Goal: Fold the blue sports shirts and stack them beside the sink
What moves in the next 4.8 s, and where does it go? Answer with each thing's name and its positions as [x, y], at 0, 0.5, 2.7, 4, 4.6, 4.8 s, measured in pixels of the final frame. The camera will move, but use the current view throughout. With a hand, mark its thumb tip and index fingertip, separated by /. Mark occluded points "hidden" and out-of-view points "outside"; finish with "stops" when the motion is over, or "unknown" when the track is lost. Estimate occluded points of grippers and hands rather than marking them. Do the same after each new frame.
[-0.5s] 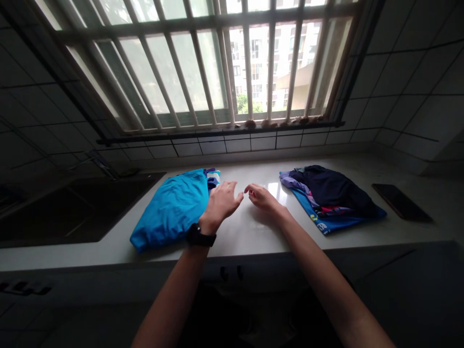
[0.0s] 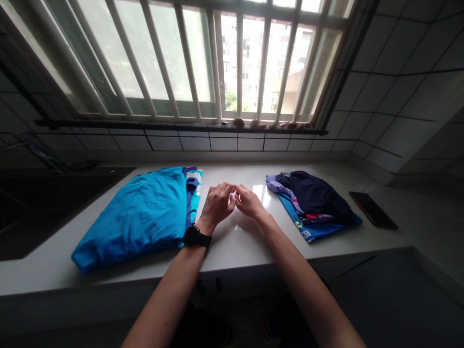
dark navy sports shirt: [319, 196] [320, 195] [249, 211] [239, 211] [242, 212] [242, 214]
left hand: [230, 196]/[235, 191] [228, 197]/[234, 188] [231, 195]/[236, 191] [220, 183]/[220, 185] [232, 193]/[226, 180] [231, 189]/[227, 177]
right hand: [236, 195]/[231, 193] [293, 184]/[291, 175] [244, 179]/[239, 181] [243, 186]/[243, 185] [252, 172]/[247, 178] [257, 176]/[261, 171]

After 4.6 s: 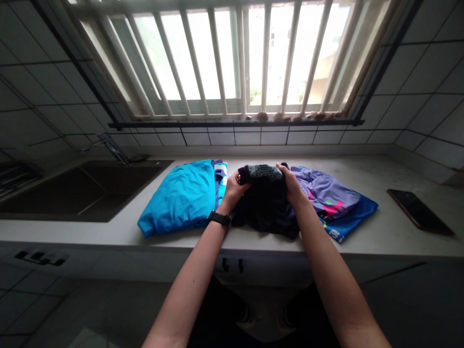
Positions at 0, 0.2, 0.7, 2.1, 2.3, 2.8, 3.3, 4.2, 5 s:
left hand: [255, 183]/[250, 171] [254, 179]/[251, 169] [260, 186]/[257, 176] [235, 164]/[231, 173] [242, 167]/[234, 172] [237, 167]/[233, 169] [255, 179]/[249, 169] [250, 176]/[250, 179] [251, 178]/[246, 180]
right hand: [275, 164]/[269, 170] [279, 168]/[283, 163] [268, 173]/[268, 168] [283, 172]/[280, 160] [295, 161]/[292, 154] [293, 159]/[290, 159] [287, 169]/[285, 165] [307, 154]/[279, 158] [292, 158]/[281, 169]

